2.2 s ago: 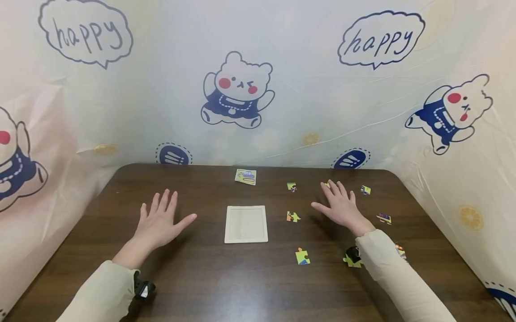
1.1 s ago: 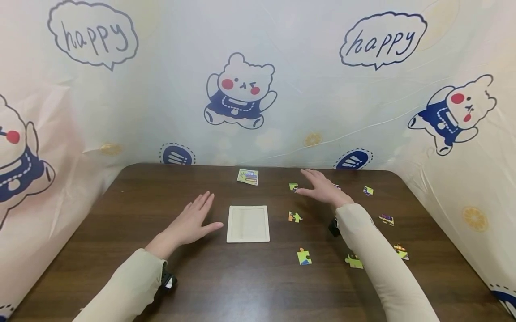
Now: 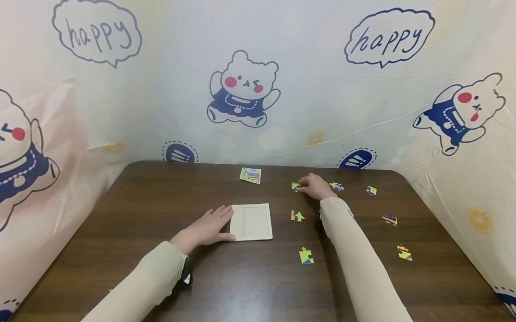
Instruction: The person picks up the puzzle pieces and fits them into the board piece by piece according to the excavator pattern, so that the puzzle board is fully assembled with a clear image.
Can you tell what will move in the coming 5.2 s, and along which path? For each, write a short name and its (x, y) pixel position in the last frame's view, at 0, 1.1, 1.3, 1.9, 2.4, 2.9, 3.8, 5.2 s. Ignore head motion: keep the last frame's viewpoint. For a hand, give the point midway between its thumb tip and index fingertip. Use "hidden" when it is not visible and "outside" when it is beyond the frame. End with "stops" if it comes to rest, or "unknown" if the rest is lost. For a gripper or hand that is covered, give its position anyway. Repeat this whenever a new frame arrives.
green corner puzzle piece with dark markings: (297, 187) (270, 184) (259, 190) (241, 212) stops
right hand: (292, 187) (265, 184) (255, 189) (237, 211) (235, 214) (234, 215) (236, 212) (327, 182)

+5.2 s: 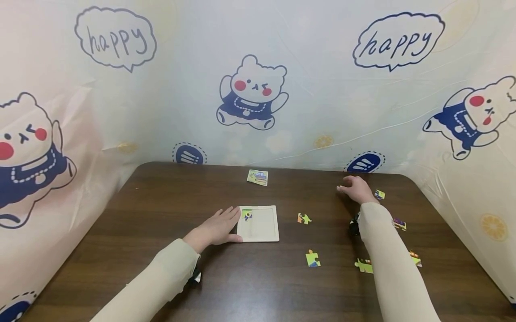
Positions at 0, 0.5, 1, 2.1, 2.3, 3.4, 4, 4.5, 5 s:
green and blue excavator cab puzzle piece: hidden (344, 190) (344, 191) (282, 194) (270, 201) (258, 212) stops
right hand: (334, 184) (339, 192) (340, 193) (277, 196) (266, 203) (251, 214) stops

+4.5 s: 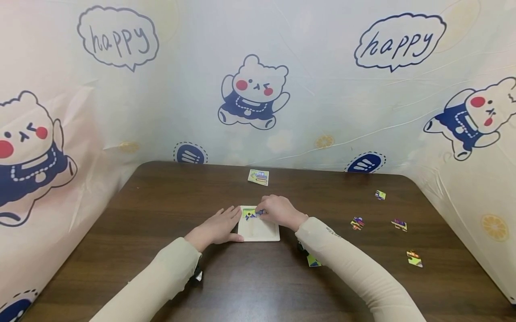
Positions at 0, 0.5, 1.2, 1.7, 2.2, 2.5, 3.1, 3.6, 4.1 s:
right hand: (250, 216) (251, 215) (317, 178) (363, 184) (374, 195) (372, 199) (374, 202) stops

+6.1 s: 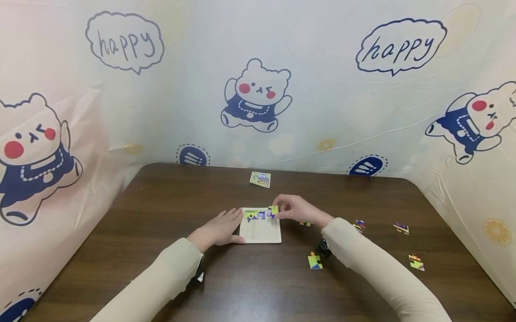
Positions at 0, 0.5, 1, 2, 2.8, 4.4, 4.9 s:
green and orange puzzle piece: (306, 224) (306, 224) (306, 224) (306, 224) (306, 221) (303, 218) (283, 219)
right hand: (266, 212) (263, 215) (263, 217) (270, 211) (299, 222) (300, 220) (279, 220)

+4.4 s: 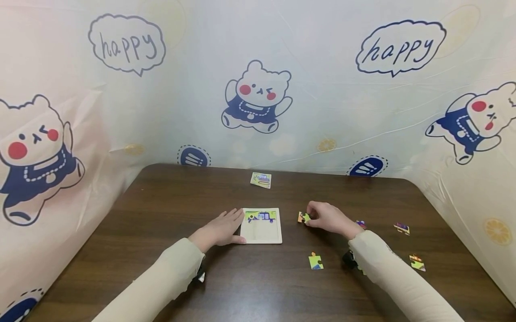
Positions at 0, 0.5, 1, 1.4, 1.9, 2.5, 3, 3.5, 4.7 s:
green and orange puzzle piece: (304, 218) (284, 219) (257, 224) (251, 225) stops
right hand: (300, 221) (279, 221) (253, 226) (247, 227) (243, 226) stops

